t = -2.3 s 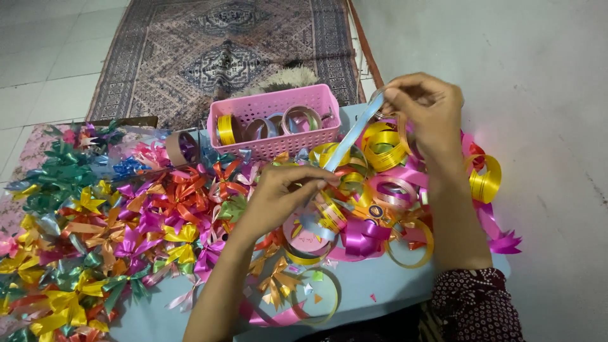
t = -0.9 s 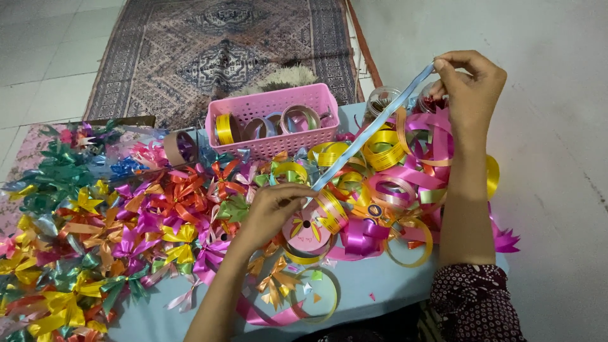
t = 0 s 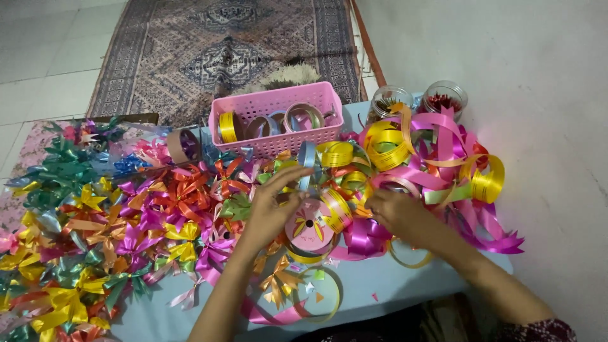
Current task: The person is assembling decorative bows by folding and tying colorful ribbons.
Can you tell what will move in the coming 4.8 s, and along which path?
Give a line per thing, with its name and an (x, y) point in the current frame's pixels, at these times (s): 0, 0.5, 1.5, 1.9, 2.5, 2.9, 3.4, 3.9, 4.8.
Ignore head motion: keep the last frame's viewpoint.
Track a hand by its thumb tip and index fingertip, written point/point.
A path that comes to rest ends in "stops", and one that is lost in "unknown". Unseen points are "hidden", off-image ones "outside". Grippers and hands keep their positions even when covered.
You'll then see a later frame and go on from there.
light blue ribbon strip: (307, 163) (308, 161) (311, 165) (317, 167) (322, 168) (322, 168) (322, 163) (317, 165) (319, 172)
orange-handled scissors: (363, 206) (364, 198) (367, 181) (350, 210) (349, 210) (349, 211) (352, 206) (348, 210) (346, 210)
left hand: (303, 195)/(312, 170) (306, 197)/(315, 166) (308, 200)/(316, 168) (312, 203)/(322, 174) (313, 208)/(327, 178) (314, 207)/(327, 179) (311, 209)/(325, 180) (310, 207)/(320, 180) (313, 198)/(320, 192)
right hand: (373, 215)/(373, 214) (378, 206)/(374, 200) (370, 175)/(364, 153) (373, 226)/(349, 211) (369, 223)/(345, 207) (372, 223)/(346, 210) (373, 217)/(352, 203) (365, 223)/(352, 211) (361, 218)/(349, 205)

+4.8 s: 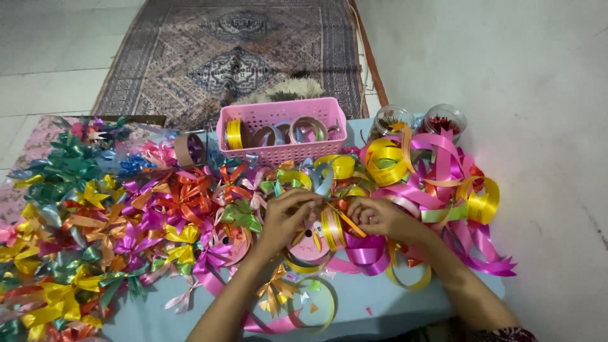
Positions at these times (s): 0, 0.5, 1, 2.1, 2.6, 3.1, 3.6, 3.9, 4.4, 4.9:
light blue ribbon strip: (322, 180) (335, 190) (360, 175) (403, 163) (408, 140) (360, 164) (344, 187) (322, 209) (345, 195) (345, 180)
orange-handled scissors: (346, 218) (356, 225) stops
left hand: (315, 204)/(322, 199) (338, 224)/(341, 205) (333, 221)/(337, 216) (337, 224)/(334, 222) (294, 198)/(310, 176) (291, 189)/(301, 178) (286, 186)/(303, 179) (290, 184)/(309, 161) (344, 187)/(353, 182) (342, 176)/(349, 171)
right hand: (358, 227)/(348, 213) (359, 187)/(344, 182) (367, 139)/(355, 124) (444, 92)/(446, 88) (424, 111)/(427, 102) (408, 165)/(409, 154) (388, 200)/(376, 196) (356, 229)/(341, 224) (356, 183)/(354, 178) (349, 169)/(349, 152)

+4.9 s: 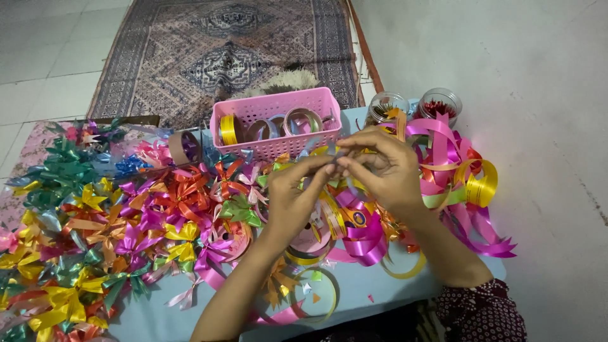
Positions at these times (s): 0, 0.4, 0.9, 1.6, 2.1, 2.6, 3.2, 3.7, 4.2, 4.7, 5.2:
light blue ribbon strip: (338, 171) (331, 169) (332, 169) (344, 161) (336, 177) (332, 173) (323, 179) (325, 178) (329, 173) (338, 171) (350, 152)
left hand: (334, 167)/(341, 161) (329, 165)/(334, 158) (334, 171)/(340, 164) (341, 191)/(346, 174) (343, 185)/(329, 178) (341, 186)/(333, 176) (334, 187)/(323, 178) (332, 186)/(319, 175) (326, 185)/(320, 177) (325, 192)/(338, 189) (320, 200)/(331, 193)
right hand: (342, 160)/(341, 143) (336, 161)/(332, 148) (338, 160)/(333, 154) (366, 123)/(365, 120) (335, 166)/(332, 165) (340, 160)/(337, 160) (338, 159)/(335, 158) (346, 155)/(341, 153) (352, 148)/(350, 147) (363, 131)/(359, 129) (390, 97)/(391, 93)

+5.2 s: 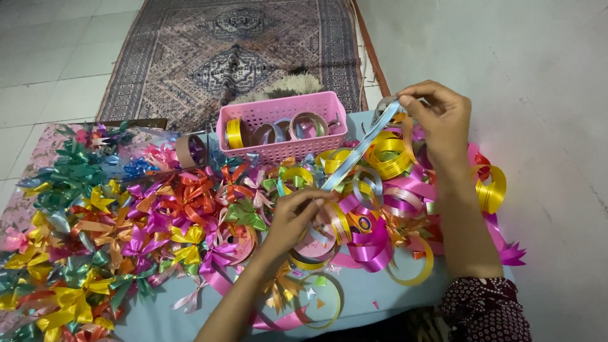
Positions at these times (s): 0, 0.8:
light blue ribbon strip: (355, 155) (385, 136)
left hand: (325, 202)/(336, 195) (308, 209)/(326, 195)
right hand: (397, 100)/(397, 96) (456, 76)/(457, 67)

